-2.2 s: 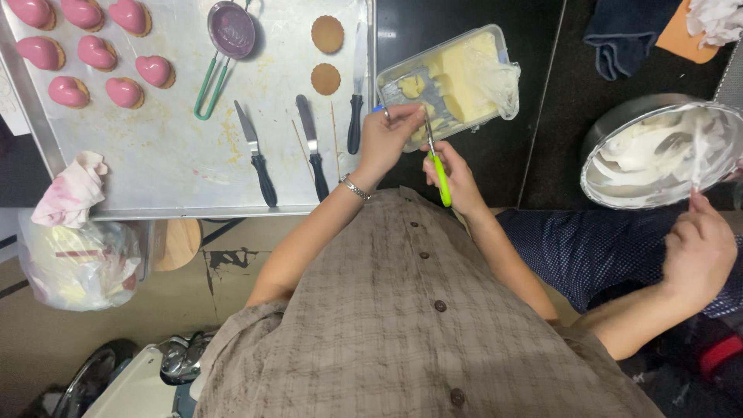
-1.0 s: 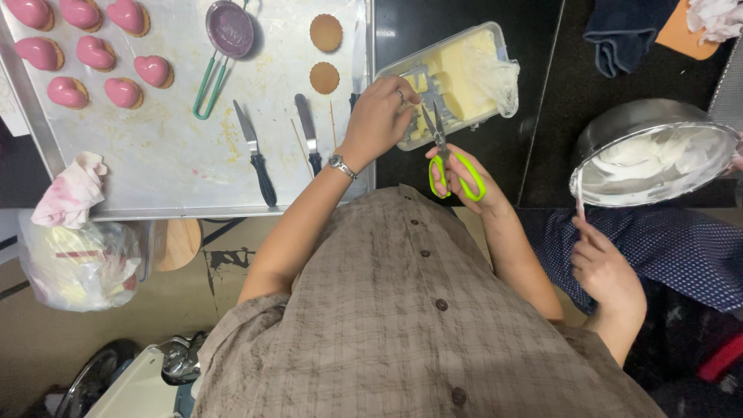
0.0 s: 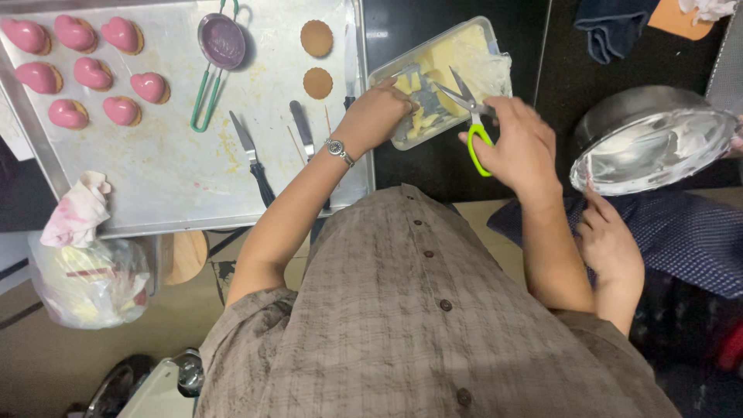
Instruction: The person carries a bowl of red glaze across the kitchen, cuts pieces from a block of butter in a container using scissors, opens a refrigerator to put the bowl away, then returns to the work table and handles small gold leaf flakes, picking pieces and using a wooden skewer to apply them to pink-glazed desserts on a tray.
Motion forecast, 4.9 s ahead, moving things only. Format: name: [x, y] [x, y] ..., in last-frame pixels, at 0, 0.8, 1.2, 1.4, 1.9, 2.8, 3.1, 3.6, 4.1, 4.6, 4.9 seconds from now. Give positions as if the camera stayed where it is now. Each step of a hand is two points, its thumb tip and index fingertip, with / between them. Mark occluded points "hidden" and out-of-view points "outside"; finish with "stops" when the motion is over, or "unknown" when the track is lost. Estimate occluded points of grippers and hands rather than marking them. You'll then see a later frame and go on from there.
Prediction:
green-handled scissors: [476, 116] [467, 13] [477, 6] [495, 15] [464, 70] [464, 98] [462, 103] [462, 116] [456, 133] [450, 137] [446, 140]
left hand: [397, 116]/[415, 112] [414, 115]/[422, 102] [415, 114]/[421, 102] [414, 112]/[418, 101] [406, 100]/[415, 73] [418, 54]/[418, 54] [403, 73]/[400, 73] [419, 70]/[417, 69] [414, 69]/[427, 45] [414, 72]/[419, 51] [417, 72]/[416, 76]
right hand: [465, 138]/[485, 109] [453, 62]/[457, 48] [454, 44]/[458, 49] [459, 51]/[459, 53] [463, 82]/[461, 75] [463, 108]/[463, 101] [459, 116]/[469, 104] [458, 129]/[470, 112] [454, 142]/[464, 122] [448, 141]/[460, 127] [445, 140]/[461, 128]

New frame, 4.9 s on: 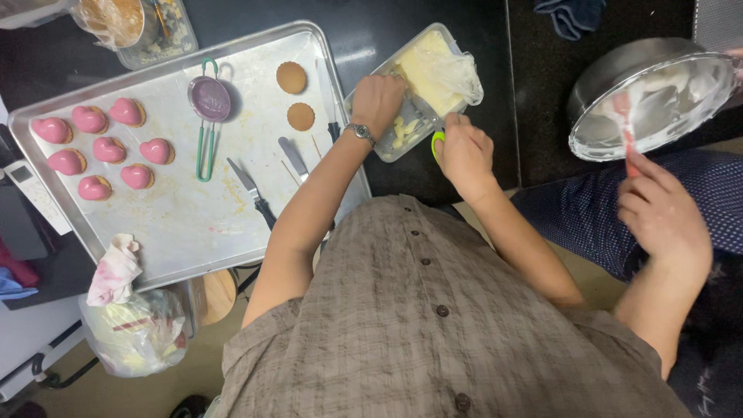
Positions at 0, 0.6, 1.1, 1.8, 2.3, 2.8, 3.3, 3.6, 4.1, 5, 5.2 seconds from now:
green-handled scissors: [439, 142] [437, 131] [432, 156] [424, 154] [421, 154] [418, 155] [414, 158] [412, 158] [432, 143] [379, 106] [379, 106]
small piece of butter: hidden [398, 86] [381, 98] [400, 113] [398, 114] [398, 121] [391, 118] [393, 122] hidden hidden hidden
left hand: [397, 85]/[397, 88] [395, 102]/[395, 91] [384, 112]/[380, 88] [402, 118]/[402, 107] [394, 110]/[394, 103] [397, 118]/[395, 115] [388, 115]/[385, 105] [391, 117]/[384, 110] [385, 116]/[383, 108] [314, 181]/[306, 163] [258, 199]/[246, 183]
right hand: [438, 143]/[450, 128] [437, 141]/[448, 125] [427, 163]/[429, 155] [418, 159]/[417, 149] [418, 159]/[413, 151] [413, 161]/[411, 154] [419, 160]/[409, 159] [413, 160]/[406, 160] [430, 149]/[428, 140] [445, 122]/[406, 118] [445, 89]/[407, 77]

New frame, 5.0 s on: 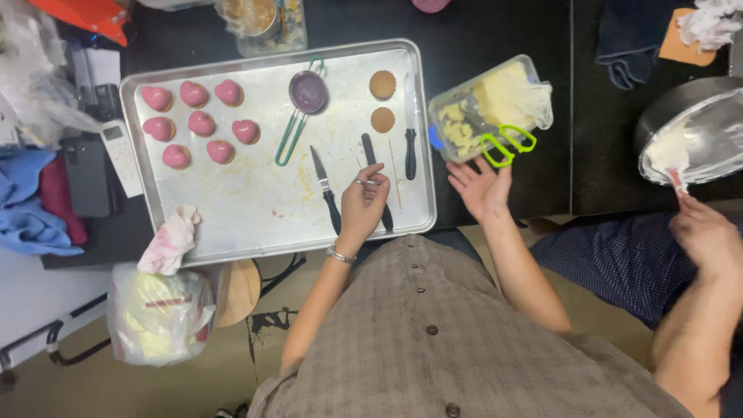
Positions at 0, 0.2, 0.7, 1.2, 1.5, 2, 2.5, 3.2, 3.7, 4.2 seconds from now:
pink-stained white tissue: [171, 240] [171, 240] [175, 233] [276, 270] [352, 299] [277, 371] [244, 369] hidden hidden hidden
left hand: [387, 184]/[381, 166] [331, 192]/[322, 176] [153, 232]/[150, 228] [287, 263]/[297, 244] [370, 298]/[371, 288] [313, 374]/[271, 374] [272, 376]/[257, 364] outside outside outside
right hand: [513, 149]/[468, 144] [519, 119]/[478, 108] [470, 111]/[452, 117] [301, 276]/[273, 260] [351, 284]/[346, 283] [283, 313]/[273, 336] [240, 346]/[234, 338] outside outside outside

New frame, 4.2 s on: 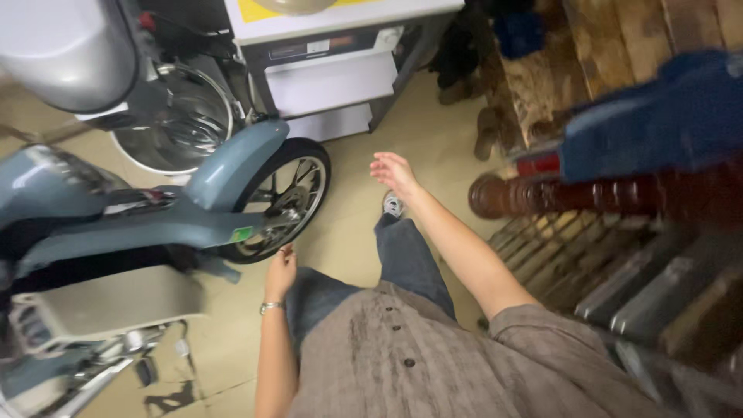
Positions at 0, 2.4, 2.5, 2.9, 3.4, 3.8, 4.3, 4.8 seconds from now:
clear plastic bowl of red glaze: hidden hidden hidden [364, 103] [381, 113] [390, 132] [412, 121] [419, 70]
white appliance door with dark window: [313, 48] [313, 119] [313, 119] [325, 107] stops
left hand: [298, 239]/[294, 227] [354, 160]/[326, 152] [356, 165]/[329, 158] [365, 172]/[340, 164] [371, 210]/[349, 198] [373, 212]/[355, 203] [373, 215]/[359, 207] [378, 212]/[364, 203]

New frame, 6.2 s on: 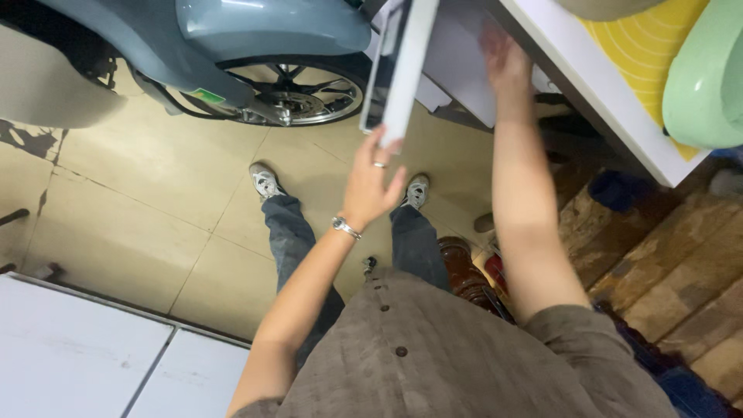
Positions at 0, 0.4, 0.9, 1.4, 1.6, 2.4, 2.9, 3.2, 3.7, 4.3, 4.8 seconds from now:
white appliance door with dark window: [397, 64] [486, 61] [509, 34] [478, 30] [478, 30] hidden hidden hidden hidden hidden hidden
left hand: [410, 164]/[405, 126] [412, 202]/[415, 174] [354, 223]/[351, 199] [236, 263]/[237, 262] [157, 282]/[167, 281] outside outside outside outside outside outside

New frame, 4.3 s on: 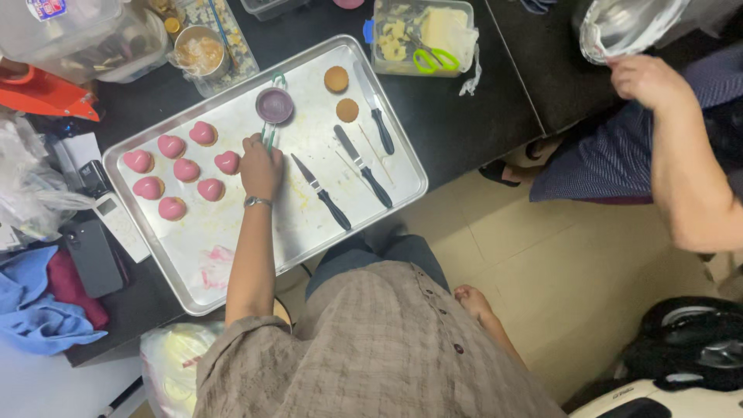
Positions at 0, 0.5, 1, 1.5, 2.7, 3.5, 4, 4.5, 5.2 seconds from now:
purple strainer with green handle: [274, 108] outside outside outside hidden hidden hidden hidden hidden
left hand: [279, 144]/[263, 133] [333, 24]/outside [375, 66]/[339, 30] [332, 383]/outside outside outside outside outside outside
right hand: [449, 285]/[445, 284] [486, 193]/[480, 193] [588, 69]/[585, 66] [382, 262]/[389, 260] outside outside outside outside outside

